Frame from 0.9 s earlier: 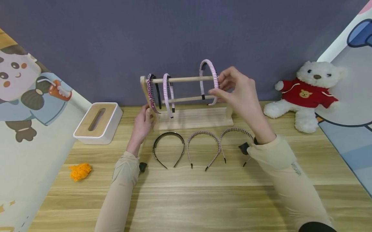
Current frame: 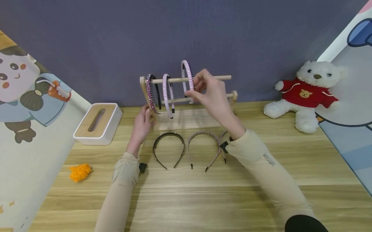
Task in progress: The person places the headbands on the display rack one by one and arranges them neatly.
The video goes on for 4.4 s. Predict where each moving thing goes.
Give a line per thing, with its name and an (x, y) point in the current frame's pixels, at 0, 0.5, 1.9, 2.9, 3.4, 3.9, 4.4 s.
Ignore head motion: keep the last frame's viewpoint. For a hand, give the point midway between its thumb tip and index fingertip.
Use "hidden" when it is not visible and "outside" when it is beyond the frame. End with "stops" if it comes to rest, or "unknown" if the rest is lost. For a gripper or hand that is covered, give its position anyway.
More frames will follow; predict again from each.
light pink padded headband: (189, 79) (184, 85) (183, 89) stops
thin pink beaded headband: (224, 140) (224, 140) (224, 140) (224, 140) (238, 143) stops
right hand: (191, 89) (185, 97) (212, 107) (249, 129) (251, 135) stops

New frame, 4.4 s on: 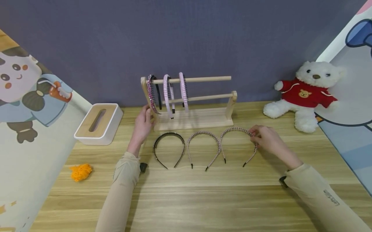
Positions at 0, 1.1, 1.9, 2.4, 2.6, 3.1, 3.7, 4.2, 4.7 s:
thin pink beaded headband: (239, 142) (242, 135) (244, 128) (246, 122) (246, 119) (248, 109) (248, 96) (245, 87) (237, 80)
right hand: (253, 136) (258, 127) (259, 121) (261, 117) (263, 114) (264, 104) (263, 93) (258, 85) (250, 79)

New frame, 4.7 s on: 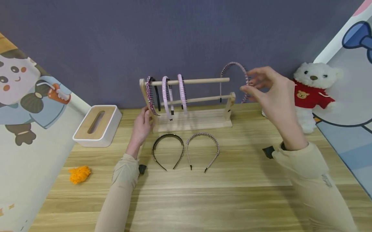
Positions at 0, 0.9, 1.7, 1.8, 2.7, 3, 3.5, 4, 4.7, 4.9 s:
thin pink beaded headband: (234, 82) (209, 78) (196, 88) (195, 89) (192, 93) (192, 94) (194, 94) (195, 93) (200, 93) (200, 93)
right hand: (248, 80) (218, 75) (200, 87) (199, 88) (197, 92) (199, 92) (201, 92) (200, 93) (211, 108) (213, 123)

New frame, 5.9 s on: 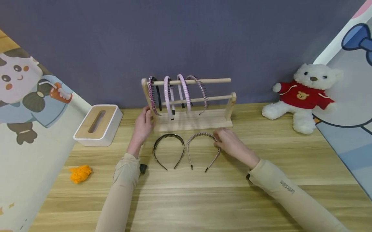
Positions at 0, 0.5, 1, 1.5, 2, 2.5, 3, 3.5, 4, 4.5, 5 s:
thin pink beaded headband: (204, 148) (205, 148) (207, 148) (211, 143) (219, 137) (225, 130) (229, 122) (237, 113) (241, 102) (241, 90) (235, 83)
right hand: (216, 142) (217, 140) (219, 138) (223, 132) (231, 127) (238, 121) (242, 114) (251, 106) (253, 98) (252, 86) (245, 78)

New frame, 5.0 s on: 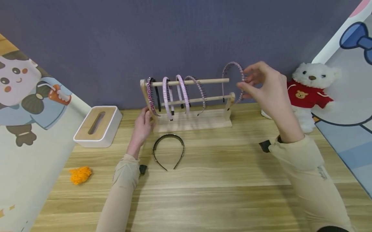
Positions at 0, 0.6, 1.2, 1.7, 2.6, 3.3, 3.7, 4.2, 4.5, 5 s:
thin pink beaded headband: (234, 82) (224, 77) (213, 76) (208, 84) (209, 92) stops
right hand: (244, 78) (231, 73) (219, 73) (212, 81) (211, 89) (213, 96) (186, 133) (176, 136) (176, 137) (180, 141)

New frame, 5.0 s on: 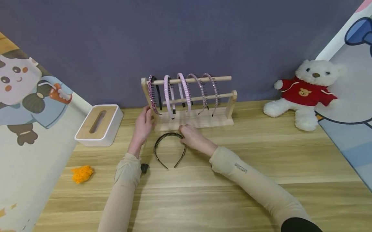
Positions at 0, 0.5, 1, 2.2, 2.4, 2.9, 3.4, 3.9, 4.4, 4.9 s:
black rhinestone headband: (170, 148) (171, 148) (173, 145) (195, 131) (200, 128) (217, 125) (236, 116) (244, 106) (248, 90) (240, 79)
right hand: (181, 139) (182, 138) (184, 135) (208, 121) (214, 120) (229, 119) (247, 115) (255, 107) (256, 91) (246, 78)

